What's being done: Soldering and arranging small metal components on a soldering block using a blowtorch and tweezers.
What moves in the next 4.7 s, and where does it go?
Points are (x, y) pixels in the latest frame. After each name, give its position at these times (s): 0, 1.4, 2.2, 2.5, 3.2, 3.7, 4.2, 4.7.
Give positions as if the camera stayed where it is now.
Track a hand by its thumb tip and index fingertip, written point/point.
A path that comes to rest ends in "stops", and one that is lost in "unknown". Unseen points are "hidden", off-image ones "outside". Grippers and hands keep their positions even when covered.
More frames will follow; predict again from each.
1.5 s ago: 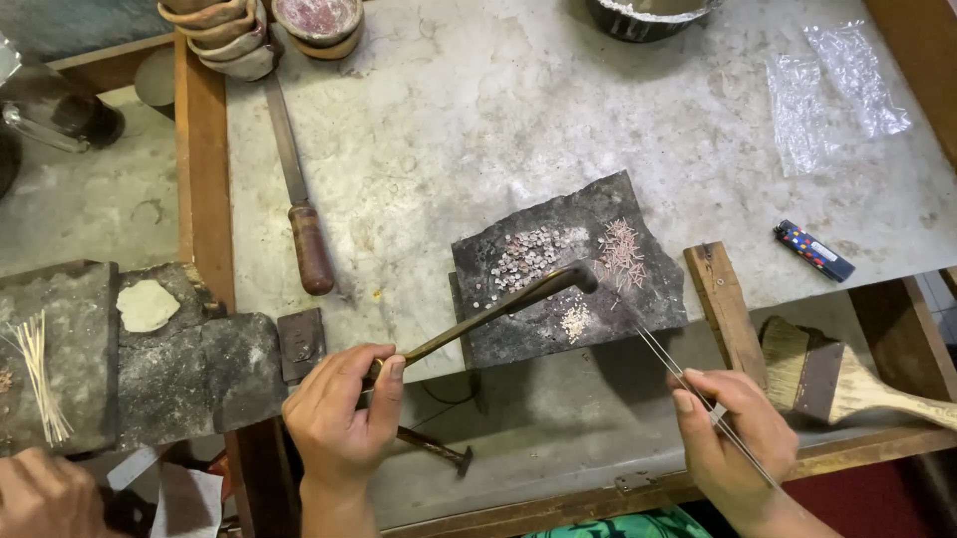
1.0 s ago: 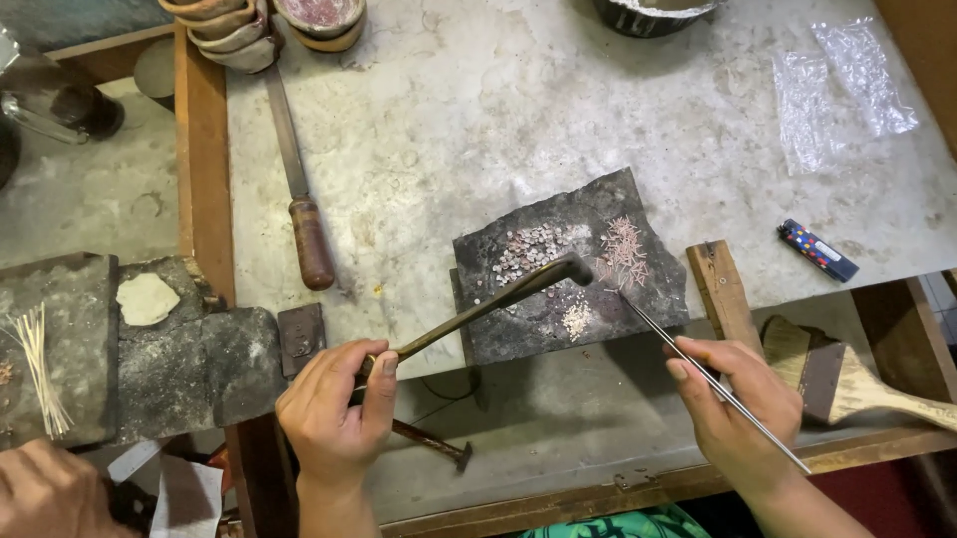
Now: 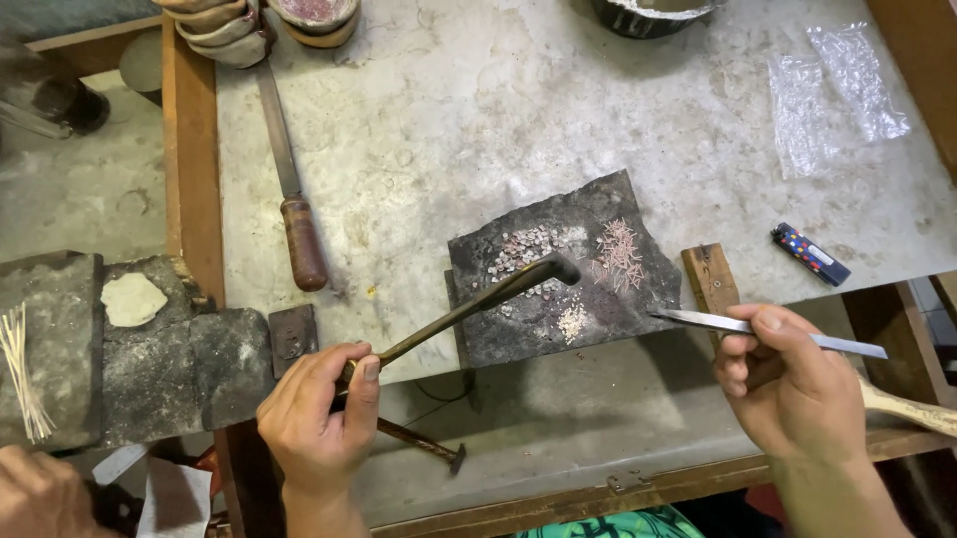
brass blowtorch: (447, 320) (445, 312) (414, 321) (413, 317) (341, 298) (362, 299) (380, 304) (430, 307)
long steel tweezers: (767, 330) (708, 414) (696, 342) (682, 328) (626, 287) (657, 272) (743, 317) (739, 320)
left hand: (371, 360)/(366, 352) (364, 358)/(357, 352) (345, 375)/(342, 366) (343, 370)/(341, 363) (282, 371)/(288, 365) (301, 367)/(306, 361) (314, 364)/(320, 363) (347, 360)/(345, 356)
right hand: (763, 317)/(738, 316) (672, 405)/(663, 381) (649, 336)/(655, 321) (636, 328)/(643, 309) (587, 294)/(588, 276) (611, 282)/(612, 258) (699, 317)/(697, 298) (698, 319)/(697, 305)

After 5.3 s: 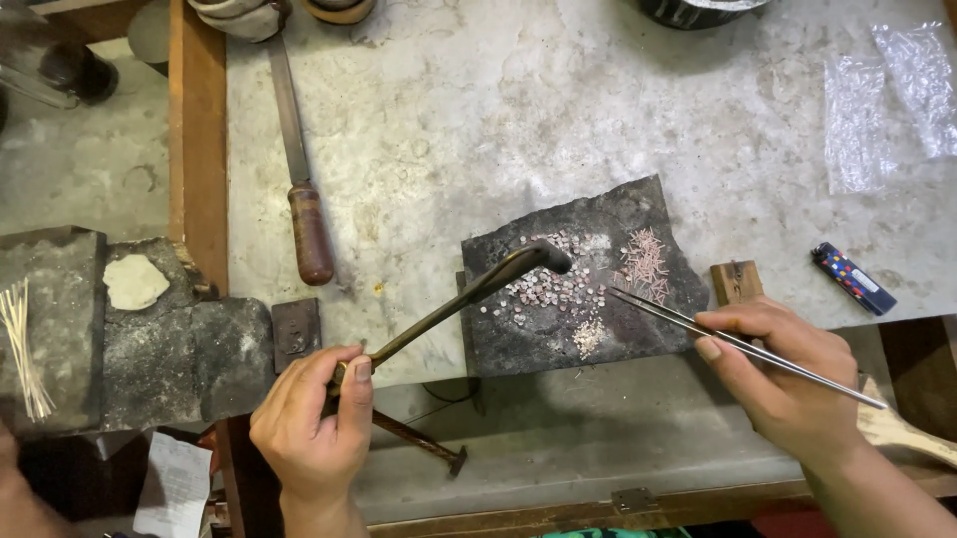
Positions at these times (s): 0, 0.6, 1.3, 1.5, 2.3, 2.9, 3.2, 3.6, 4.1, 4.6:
brass blowtorch: (447, 309) (449, 313) (455, 317) (456, 316) (453, 320) (477, 339) (466, 332) (470, 338) (493, 342) (497, 343)
long steel tweezers: (746, 347) (773, 352) (781, 394) (765, 405) (745, 391) (750, 403) (734, 398) (733, 398) (749, 397) (762, 395)
left hand: (361, 361)/(355, 351) (365, 362)/(360, 355) (374, 362)/(366, 356) (371, 363)/(366, 357) (370, 365)/(366, 359) (398, 371)/(390, 365) (383, 370)/(377, 364) (383, 374)/(380, 367) (417, 371)/(405, 365) (422, 369)/(412, 364)
right hand: (705, 340)/(702, 322) (727, 343)/(727, 322) (735, 376)/(741, 359) (712, 388)/(717, 368) (703, 372)/(706, 355) (706, 391)/(709, 371) (683, 383)/(687, 365) (686, 379)/(687, 364) (704, 382)/(709, 363) (715, 379)/(724, 355)

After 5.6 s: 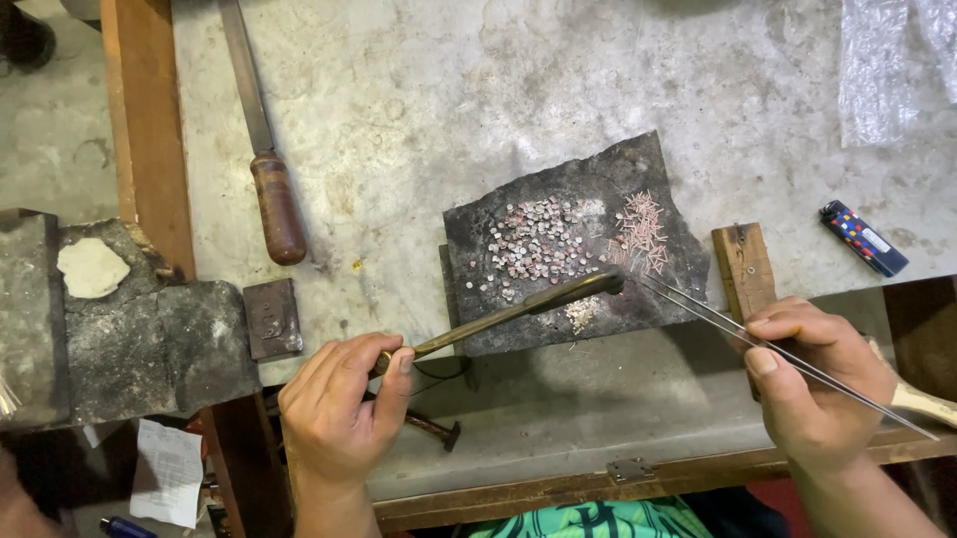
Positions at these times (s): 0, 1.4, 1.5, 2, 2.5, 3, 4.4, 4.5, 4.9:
brass blowtorch: (489, 320) (468, 314) (458, 312) (444, 309) (449, 311) (447, 310) (469, 312) stops
long steel tweezers: (788, 357) (765, 349) (763, 346) (741, 337) (734, 358) (737, 340) (750, 349) (762, 356) (749, 365)
left hand: (409, 351)/(399, 345) (383, 354)/(375, 346) (375, 354)/(366, 345) (358, 352)/(354, 345) (366, 353)/(362, 345) (362, 356)/(356, 345) (385, 353)/(375, 344) stops
right hand: (760, 350)/(764, 333) (731, 342)/(738, 327) (724, 339)/(732, 324) (707, 330)/(710, 312) (698, 347)/(706, 340) (697, 336)/(707, 308) (716, 346)/(716, 319) (727, 347)/(732, 326) (705, 354)/(715, 336)

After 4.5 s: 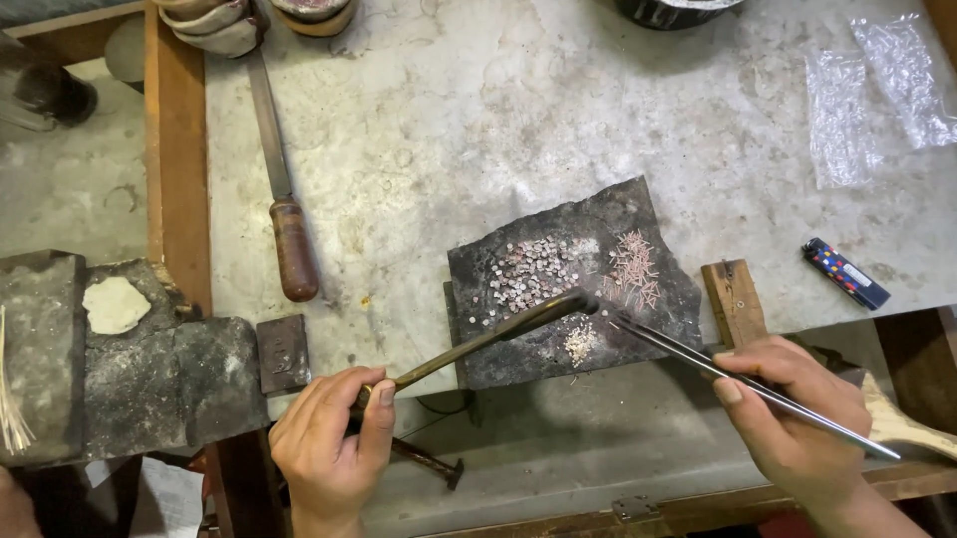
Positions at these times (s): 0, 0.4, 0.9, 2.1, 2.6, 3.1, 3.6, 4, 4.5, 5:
brass blowtorch: (471, 345) (472, 347) (478, 348) (478, 350) (478, 350) (489, 354) stops
long steel tweezers: (755, 387) (742, 395) (755, 394) (737, 403) (738, 403) (770, 406) stops
left hand: (389, 386)/(382, 378) (391, 385)/(383, 376) (396, 385)/(388, 379) (397, 384)/(389, 378) (399, 385)/(391, 379) (408, 386)/(400, 380) stops
right hand: (721, 378)/(725, 358) (700, 385)/(709, 368) (718, 381)/(728, 367) (700, 392)/(710, 376) (698, 391)/(711, 375) (727, 390)/(739, 376) stops

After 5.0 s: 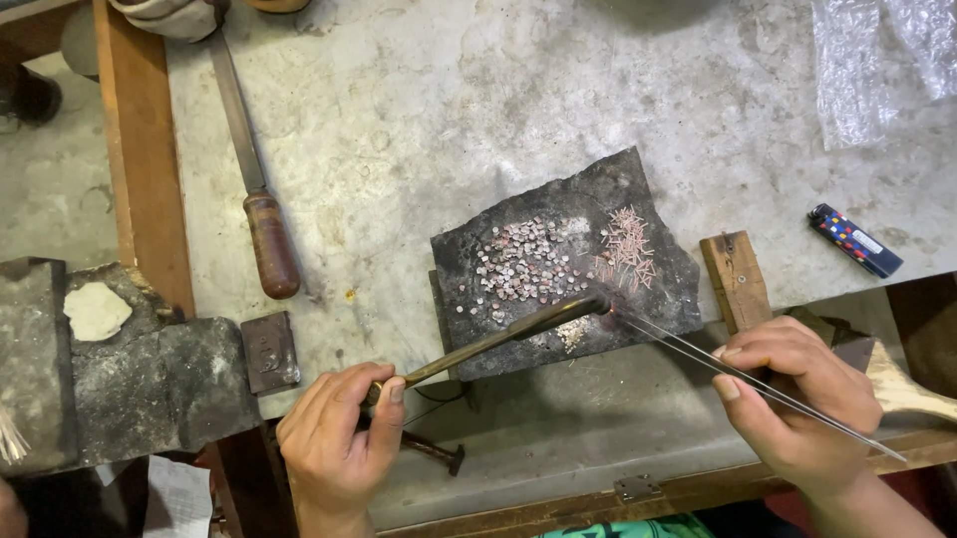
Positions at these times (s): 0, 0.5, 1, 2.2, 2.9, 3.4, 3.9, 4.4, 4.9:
brass blowtorch: (481, 344) (482, 345) (481, 344) (378, 319) (388, 319) (394, 320) (418, 336) stops
long steel tweezers: (764, 387) (765, 387) (763, 386) (762, 383) (736, 358) (738, 356) (752, 366) (754, 366) (741, 355)
left hand: (400, 384)/(390, 374) (403, 384)/(392, 374) (401, 384)/(390, 375) (296, 385)/(305, 374) (306, 380)/(311, 375) (316, 380)/(316, 373) (334, 383)/(338, 377) stops
right hand: (718, 373)/(733, 361) (719, 370)/(732, 360) (722, 370)/(733, 360) (720, 369)/(733, 359) (702, 352)/(714, 334) (705, 347)/(708, 334) (719, 363)/(726, 342) (720, 358)/(724, 345) (699, 349)/(706, 328)

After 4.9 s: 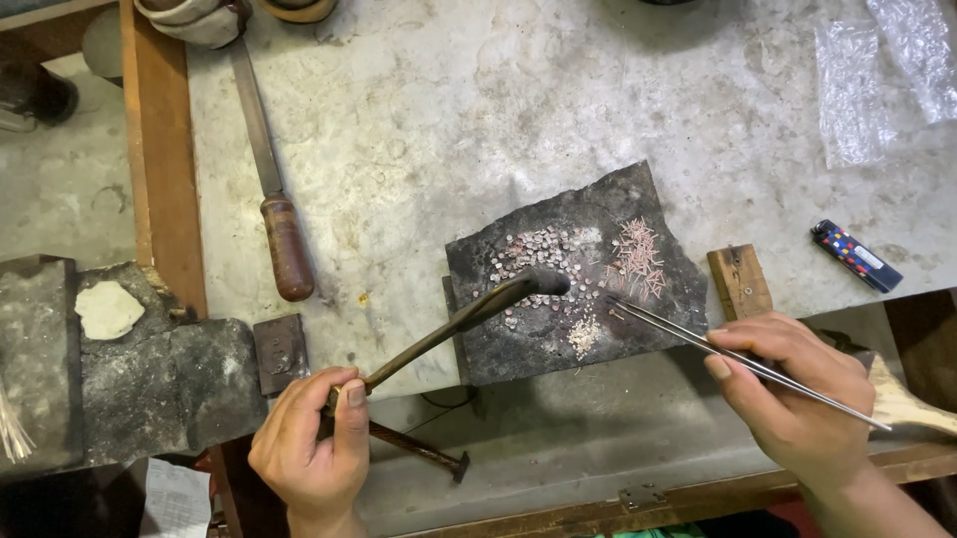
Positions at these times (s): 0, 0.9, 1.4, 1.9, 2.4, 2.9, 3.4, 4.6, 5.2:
brass blowtorch: (434, 338) (459, 341) (463, 340) (493, 336) (499, 337) (502, 337) (471, 327) (471, 337) (476, 338)
long steel tweezers: (751, 363) (754, 372) (746, 365) (769, 370) (766, 371) (787, 361) (789, 362) (778, 352) (767, 348)
left hand: (354, 382)/(353, 375) (375, 384)/(372, 377) (383, 386)/(374, 376) (413, 373)/(401, 370) (421, 374)/(409, 368) (424, 372)/(411, 367) (393, 369)/(383, 363) (388, 379)/(380, 373) (393, 378)/(387, 372)
right hand: (709, 357)/(716, 337) (712, 364)/(716, 346) (697, 359)/(705, 339) (726, 362)/(733, 347) (722, 363)/(729, 345) (754, 351)/(761, 335) (747, 355)/(753, 335) (743, 350)/(747, 335) (733, 348)/(738, 333)

